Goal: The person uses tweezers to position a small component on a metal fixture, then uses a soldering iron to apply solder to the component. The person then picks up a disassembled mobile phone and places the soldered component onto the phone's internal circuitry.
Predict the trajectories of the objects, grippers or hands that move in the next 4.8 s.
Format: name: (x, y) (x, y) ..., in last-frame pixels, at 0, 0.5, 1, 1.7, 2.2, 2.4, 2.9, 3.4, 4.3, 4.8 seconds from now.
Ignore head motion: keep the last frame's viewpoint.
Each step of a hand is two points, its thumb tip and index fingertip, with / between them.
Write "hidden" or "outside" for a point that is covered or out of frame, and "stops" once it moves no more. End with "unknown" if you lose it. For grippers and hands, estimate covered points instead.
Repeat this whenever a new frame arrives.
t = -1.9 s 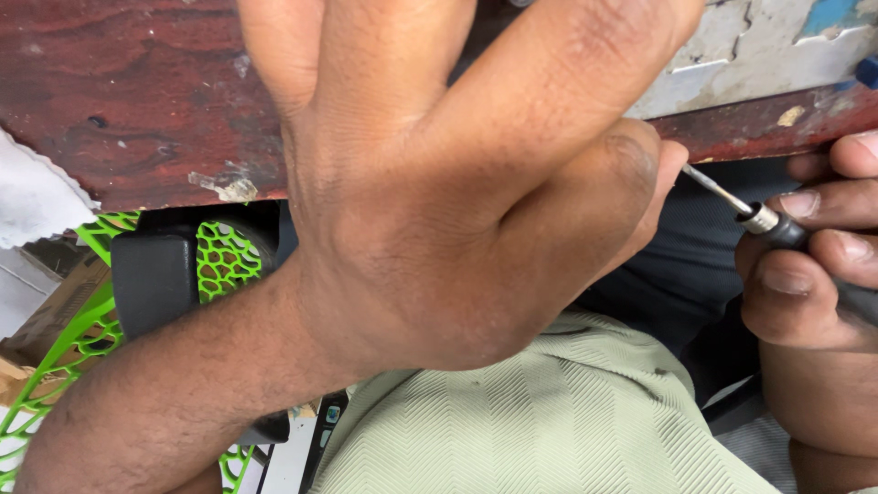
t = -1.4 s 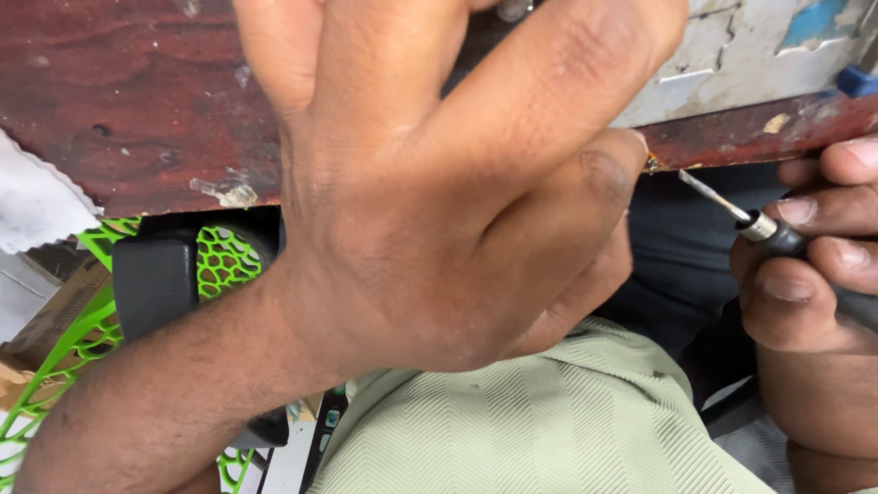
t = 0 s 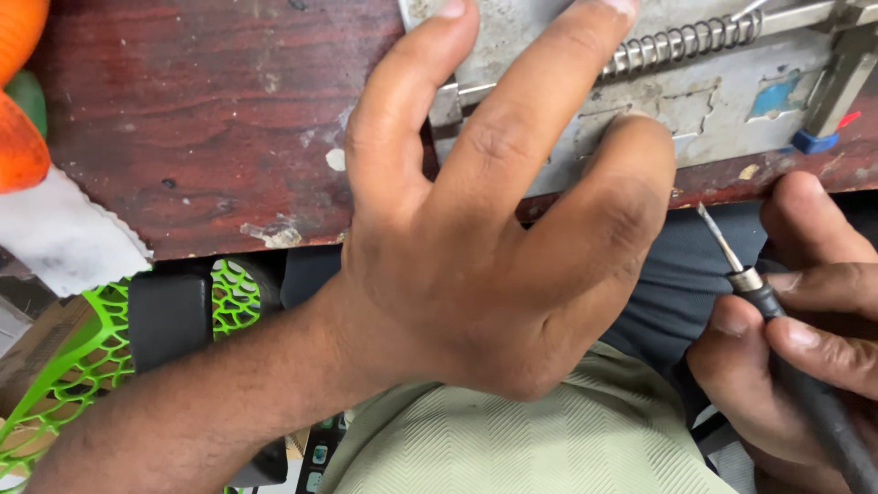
black-handled soldering iron: (793, 364) (758, 376) (737, 377) (719, 370) (723, 371) (719, 372) (718, 373) (757, 376) (789, 270) (777, 253)
small orange flex cable component: hidden hidden (675, 197) (671, 183) (671, 180) (671, 180) (668, 178) (668, 180) (616, 141) (637, 137)
left hand: (562, 209)/(597, 182) (567, 205)/(599, 187) (559, 206)/(595, 183) (579, 187)/(598, 163) (580, 188)/(598, 165) (576, 187)/(597, 166) (577, 191)/(594, 169) (574, 192)/(593, 172) (560, 156)/(587, 138) (575, 170)/(607, 136)
right hand: (731, 283)/(782, 246) (703, 326)/(759, 356) (681, 317)/(732, 346) (674, 290)/(715, 312) (660, 285)/(727, 299) (650, 286)/(717, 301) (647, 288)/(718, 297) (687, 289)/(748, 300) (678, 215)/(764, 222) (682, 194)/(749, 204)

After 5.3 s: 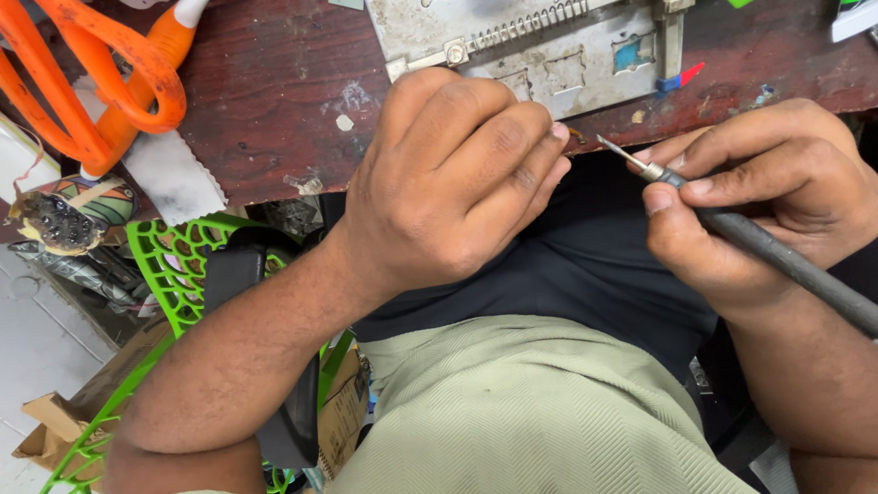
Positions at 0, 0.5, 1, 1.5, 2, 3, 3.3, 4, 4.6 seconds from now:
black-handled soldering iron: (727, 222) (729, 224) (720, 231) (720, 237) (716, 245) stops
left hand: (539, 159)/(544, 139) (544, 163)/(556, 142) (523, 175)/(547, 145) (522, 176)/(544, 147) (520, 175)/(543, 145) (506, 165)/(529, 149) (506, 166)/(529, 151) (503, 168)/(522, 157) (519, 163)/(535, 148)
right hand: (653, 188)/(705, 184) (656, 191)/(705, 188) (649, 197)/(703, 195) (646, 207)/(701, 196) (644, 216)/(700, 202) stops

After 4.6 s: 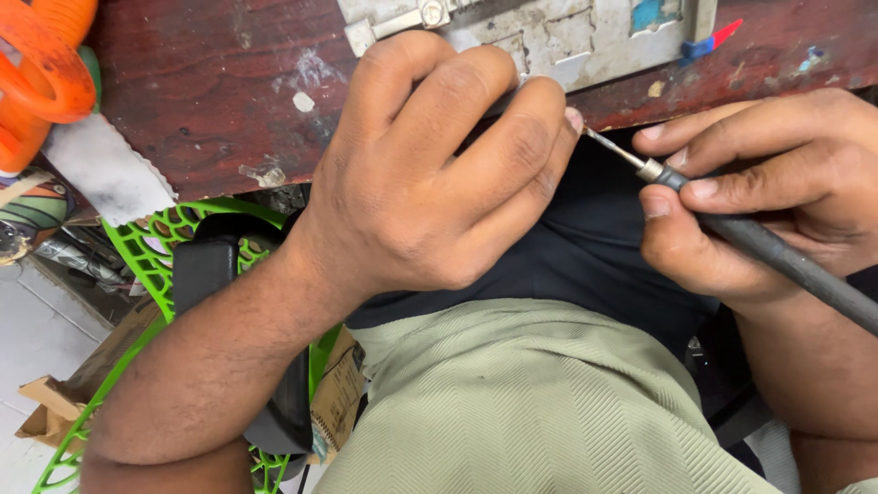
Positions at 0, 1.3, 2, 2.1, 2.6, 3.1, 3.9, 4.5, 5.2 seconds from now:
black-handled soldering iron: (730, 226) outside outside outside outside (773, 205) (749, 230) stops
small orange flex cable component: hidden hidden hidden hidden hidden (592, 104) (586, 136) stops
left hand: (513, 134)/(532, 115) (587, 103)/(575, 88) (587, 105)/(578, 86) (587, 107)/(578, 84) (568, 110)/(570, 88) (550, 125)/(541, 112) (520, 121)/(538, 114) (529, 132)/(545, 112) (529, 131)/(535, 116)
right hand: (647, 196)/(713, 178) outside outside outside (854, 90)/outside (678, 166)/(725, 150) (655, 203)/(704, 184) stops

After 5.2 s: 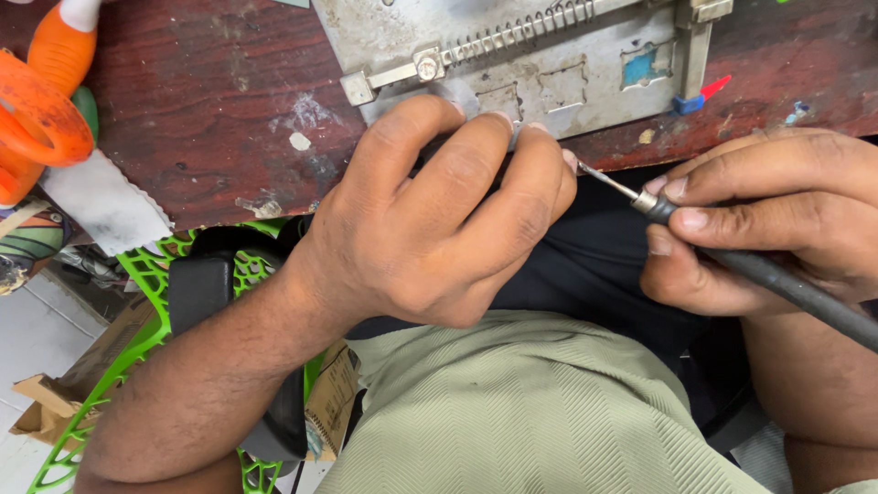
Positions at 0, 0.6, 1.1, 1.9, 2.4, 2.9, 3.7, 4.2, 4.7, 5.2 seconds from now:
black-handled soldering iron: (737, 259) (737, 259) (739, 258) (738, 261) (737, 262) (737, 260) (743, 261) (751, 260) (765, 250) (772, 236)
left hand: (521, 163)/(526, 149) (523, 166)/(530, 145) (523, 166)/(532, 146) (524, 163)/(528, 147) (522, 164)/(525, 148) (525, 165)/(528, 150) (527, 162)/(530, 146) (503, 184)/(516, 168) (518, 213)/(535, 172) (532, 204)/(550, 156)
right hand: (646, 219)/(699, 214) (645, 219)/(697, 211) (648, 219)/(698, 211) (647, 225)/(699, 214) (644, 227)/(698, 216) (645, 227)/(701, 218) (651, 228)/(705, 219) (667, 230)/(723, 214) (682, 221)/(731, 208) (687, 207)/(734, 183)

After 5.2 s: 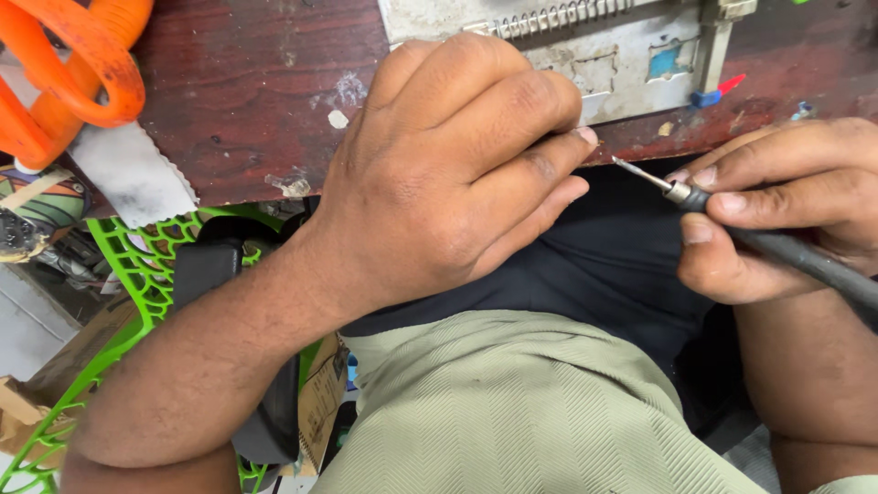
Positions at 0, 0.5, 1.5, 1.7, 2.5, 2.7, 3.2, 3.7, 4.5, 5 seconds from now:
black-handled soldering iron: (766, 242) (806, 196) (821, 205) (825, 209) (814, 200) (818, 198) (857, 194) (818, 205) (755, 234) (750, 242)
left hand: (549, 198)/(571, 150) (573, 164)/(584, 123) (566, 140)/(568, 127) (578, 149)/(582, 128) (554, 128)/(566, 97) (562, 121)/(569, 89) (575, 126)/(568, 102) (516, 114)/(536, 75) (518, 117)/(532, 102) (517, 156)/(532, 132)
right hand: (685, 214)/(731, 191) (724, 156)/(766, 141) (760, 160)/(805, 151) (770, 170)/(815, 149) (740, 168)/(779, 142) (742, 154)/(779, 138) (785, 151)/(808, 130) (748, 164)/(791, 146) (678, 193)/(733, 172) (673, 207)/(739, 188)

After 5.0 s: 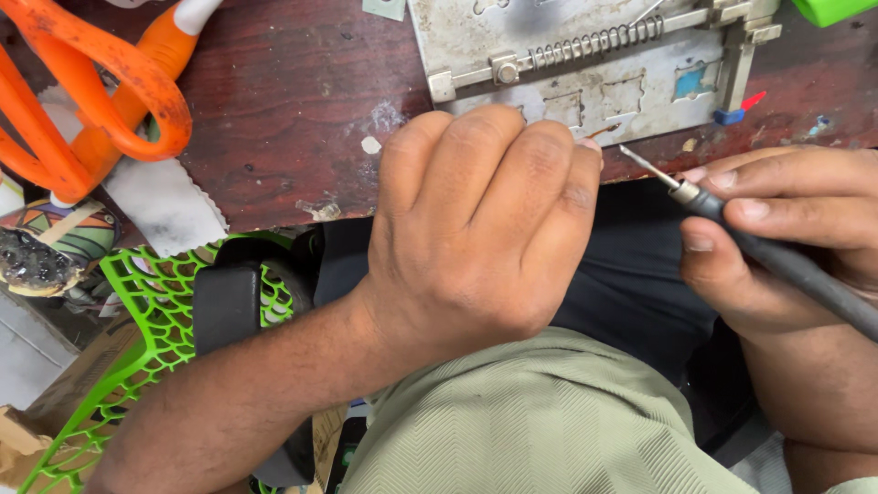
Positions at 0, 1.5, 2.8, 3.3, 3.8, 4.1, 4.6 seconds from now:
black-handled soldering iron: (768, 252) (760, 272) (791, 255) (801, 249) (781, 250) stops
left hand: (543, 178)/(559, 155) (533, 165)/(554, 139) (542, 174)/(571, 145) (565, 199)/(587, 194) (569, 211)/(576, 224) (543, 203)/(590, 223) (535, 208)/(591, 224)
right hand: (687, 219)/(755, 200) (677, 234)/(729, 229) (719, 229)/(774, 214) (747, 254)/(795, 225) (740, 268)/(792, 234) (742, 274)/(791, 233) (739, 277)/(793, 237)

